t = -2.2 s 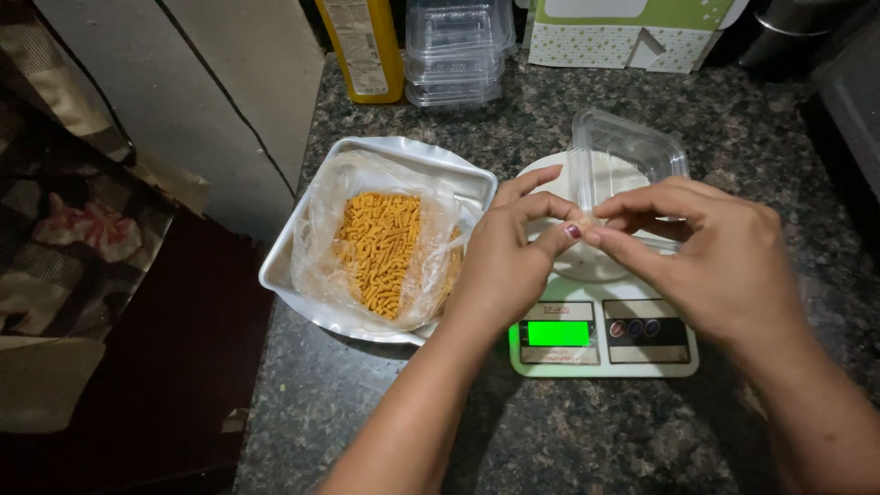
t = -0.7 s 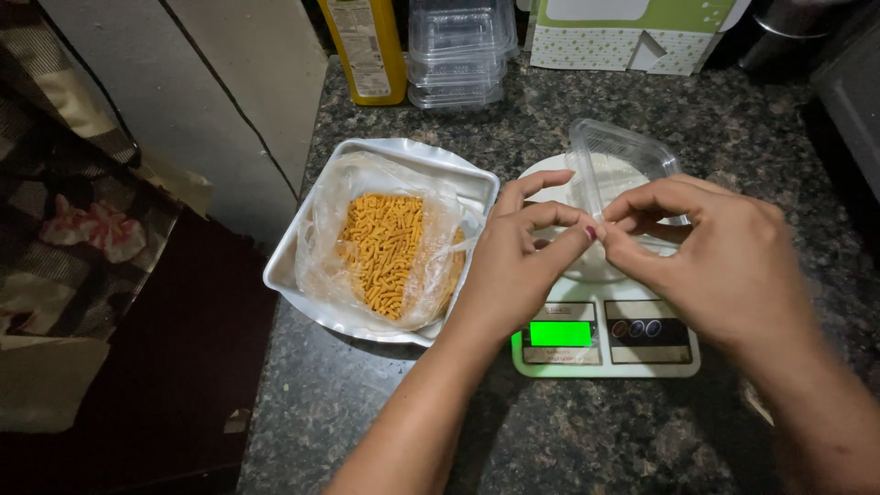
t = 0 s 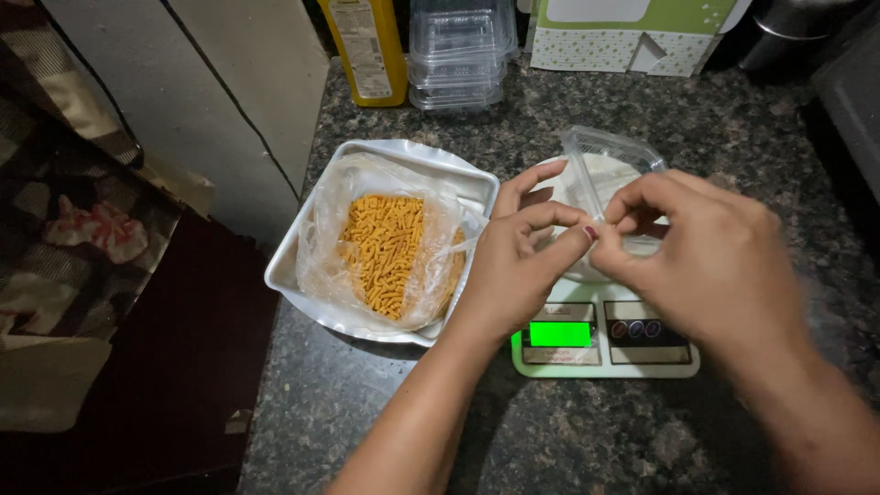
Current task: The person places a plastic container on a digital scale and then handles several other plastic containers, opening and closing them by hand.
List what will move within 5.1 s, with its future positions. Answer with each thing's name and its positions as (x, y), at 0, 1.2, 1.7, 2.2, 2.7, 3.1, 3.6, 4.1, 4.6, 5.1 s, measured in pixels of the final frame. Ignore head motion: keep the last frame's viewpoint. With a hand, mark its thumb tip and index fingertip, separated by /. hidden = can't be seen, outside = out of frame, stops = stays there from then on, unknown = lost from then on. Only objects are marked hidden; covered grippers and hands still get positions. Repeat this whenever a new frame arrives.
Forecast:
clear plastic hinged container: (619, 193) (621, 168) (619, 170) (603, 159) (631, 197) (618, 219) (616, 220) (640, 222) (622, 213) (626, 209)
left hand: (589, 235)/(592, 225) (604, 190)/(605, 192) (584, 169)/(594, 184) (616, 204)/(600, 201) (640, 262)/(624, 249) (649, 287)/(625, 281) (652, 300)/(631, 282) (638, 293)/(624, 275) (657, 287)/(630, 273) (633, 282)/(609, 272)
right hand: (600, 238)/(621, 217) (631, 194)/(648, 183) (624, 215)/(638, 192) (636, 226)/(639, 165) (644, 269)/(676, 239) (657, 288)/(676, 262) (635, 291)/(673, 279) (644, 306)/(676, 277) (665, 296)/(676, 264) (652, 308)/(659, 252)

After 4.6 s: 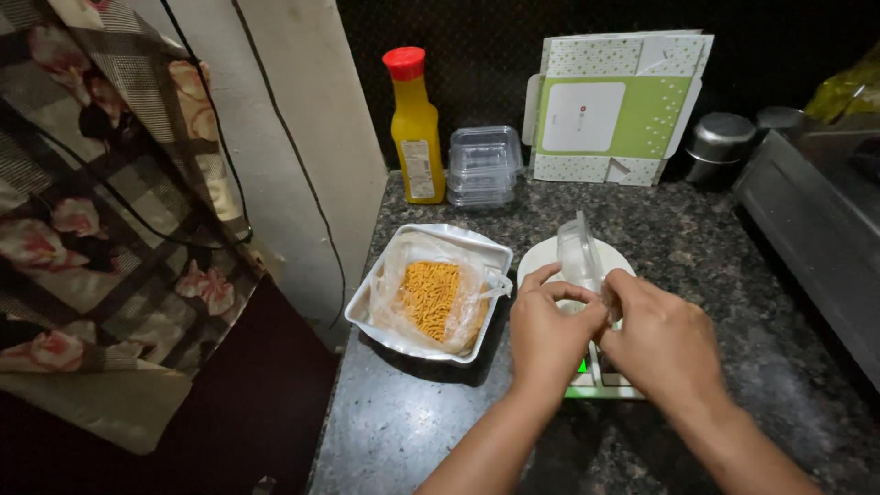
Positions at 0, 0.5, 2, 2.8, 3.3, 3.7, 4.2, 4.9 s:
clear plastic hinged container: (580, 264) (580, 259) (576, 265) (577, 271) (575, 270) (576, 270) (575, 271) (581, 288)
left hand: (603, 306)/(590, 302) (589, 303)/(577, 301) (600, 302)/(592, 299) (600, 311)/(582, 309) (594, 307)/(580, 304) (595, 306)/(588, 297) (597, 300)/(583, 298) (565, 259)/(573, 240)
right hand: (610, 314)/(615, 295) (598, 315)/(599, 283) (602, 311)/(616, 299) (601, 316)/(608, 300) (592, 312)/(607, 300) (598, 318)/(612, 296) (595, 307)/(605, 293) (607, 315)/(613, 293)

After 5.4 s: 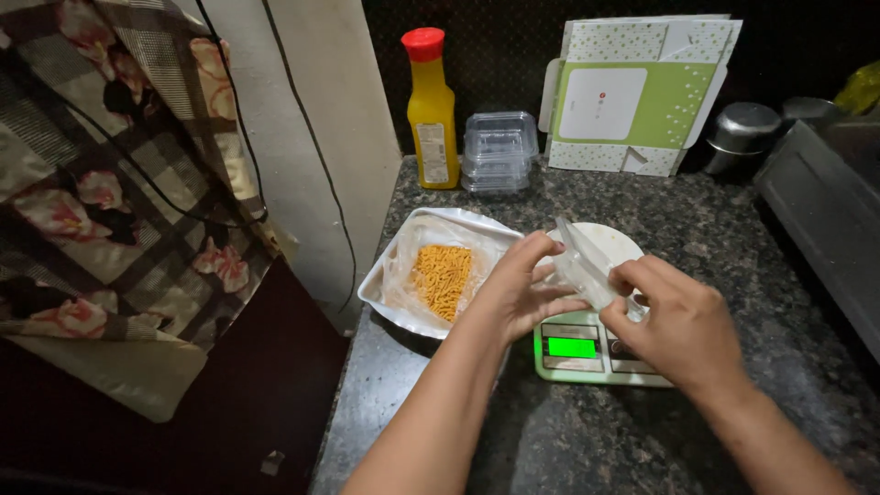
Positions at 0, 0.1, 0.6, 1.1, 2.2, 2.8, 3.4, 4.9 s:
clear plastic hinged container: (586, 268) (577, 268) (580, 259) (585, 264) (620, 243) (591, 241) (611, 262) (590, 255)
left hand: (557, 245)/(554, 232) (555, 249)/(556, 249) (584, 258)/(583, 253) (590, 251)/(549, 243) (602, 250)/(572, 231) (602, 249)/(575, 232) (640, 305)/(581, 197) (615, 257)/(550, 204)
right hand: (615, 297)/(620, 282) (609, 299)/(614, 287) (610, 293)/(618, 272) (627, 281)/(631, 270) (601, 281)/(610, 288) (600, 293)/(606, 281) (672, 218)/(636, 216) (643, 255)/(630, 257)

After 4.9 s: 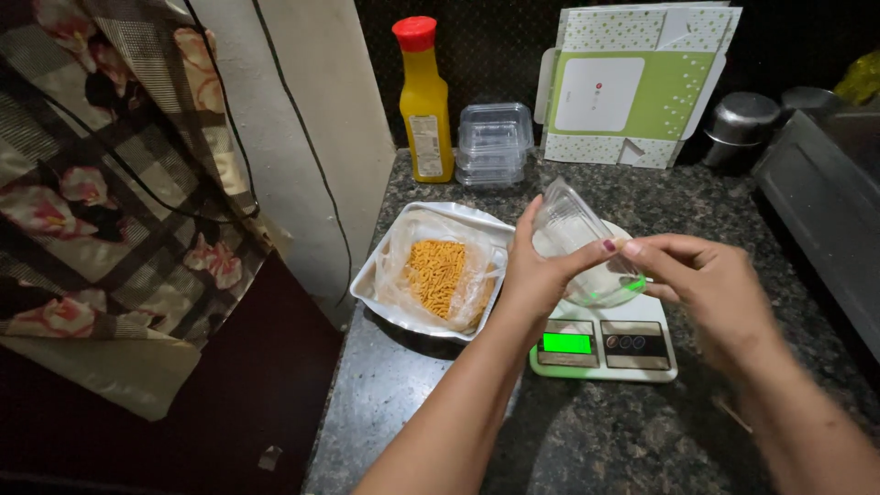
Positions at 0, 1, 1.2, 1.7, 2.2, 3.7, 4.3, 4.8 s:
clear plastic hinged container: (584, 247) (593, 241) (592, 237) (583, 254) (590, 250) (610, 253) (599, 254) (599, 246)
left hand: (609, 249)/(544, 197) (632, 273)/(572, 181) (628, 266)/(573, 179) (613, 248)/(559, 189) (617, 249)/(561, 187) (625, 275)/(590, 199) (625, 278)/(582, 196) (624, 283)/(582, 188)
right hand: (638, 247)/(625, 249) (632, 277)/(634, 267) (635, 264)/(633, 263) (619, 282)/(609, 270) (625, 273)/(629, 261) (659, 235)/(641, 243) (634, 254)/(631, 250) (631, 268)/(626, 243)

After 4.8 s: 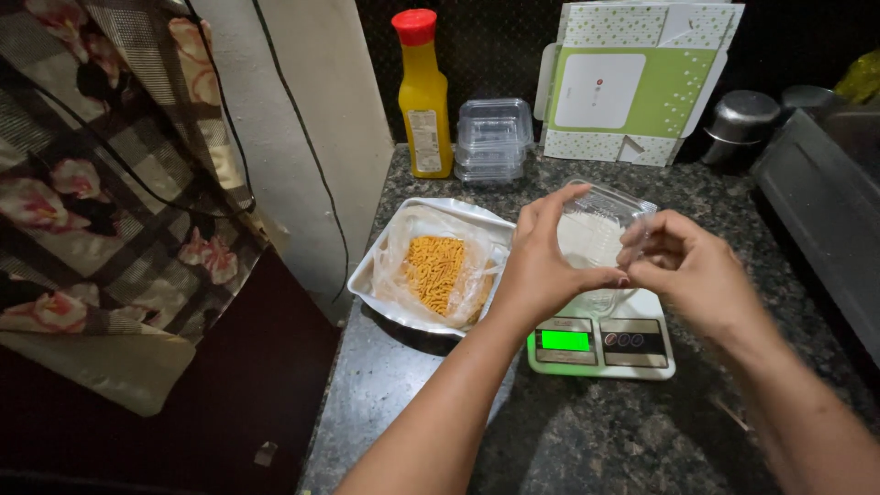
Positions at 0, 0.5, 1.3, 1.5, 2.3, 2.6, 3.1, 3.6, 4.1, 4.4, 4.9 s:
clear plastic hinged container: (600, 246) (586, 251) (580, 237) (578, 236) (613, 221) (620, 222) (616, 238) (619, 230) (611, 237) (609, 238) (594, 237)
left hand: (624, 283)/(583, 187) (601, 266)/(562, 194) (582, 228)/(543, 193) (585, 227)/(548, 188) (622, 267)/(611, 264) (622, 270)/(612, 262) (596, 266)/(589, 255) (553, 218)/(551, 218) (609, 270)/(540, 215) (617, 276)/(594, 287) (574, 264)/(561, 264)
right hand: (632, 268)/(627, 243) (618, 271)/(615, 229) (622, 277)/(609, 252) (623, 275)/(612, 251) (637, 244)/(632, 232) (636, 250)/(636, 239) (658, 223)/(652, 234) (651, 241)/(652, 228) (630, 258)/(650, 236) (623, 261)/(655, 249) (607, 285)/(618, 247)

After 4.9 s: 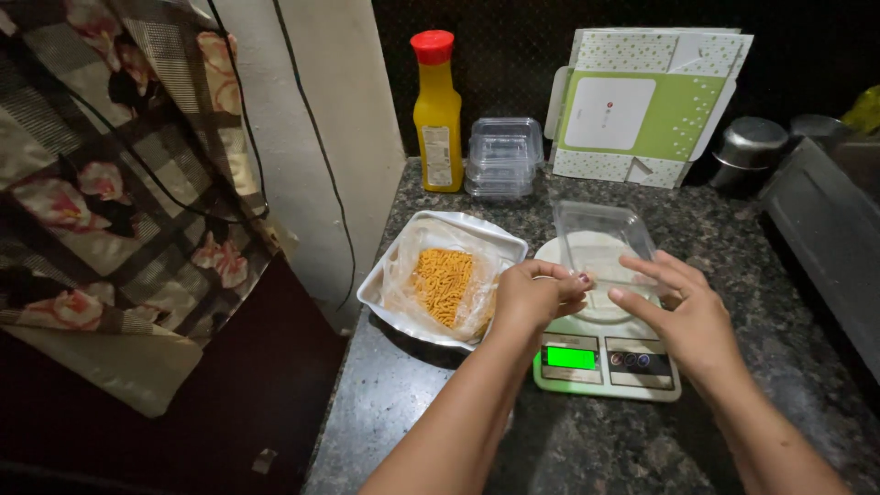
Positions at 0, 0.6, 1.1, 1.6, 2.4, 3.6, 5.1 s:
left hand: (584, 277)/(571, 276) (569, 262)/(579, 261) (571, 260)/(581, 263) (575, 254)/(588, 257) (597, 262)/(599, 267) (603, 274)/(607, 274) (610, 276)/(610, 270)
right hand: (616, 299)/(628, 262) (625, 290)/(622, 276) (619, 297)/(623, 283) (618, 296)/(619, 282) (612, 292)/(614, 268) (620, 287)/(623, 276) (627, 288)/(627, 273)

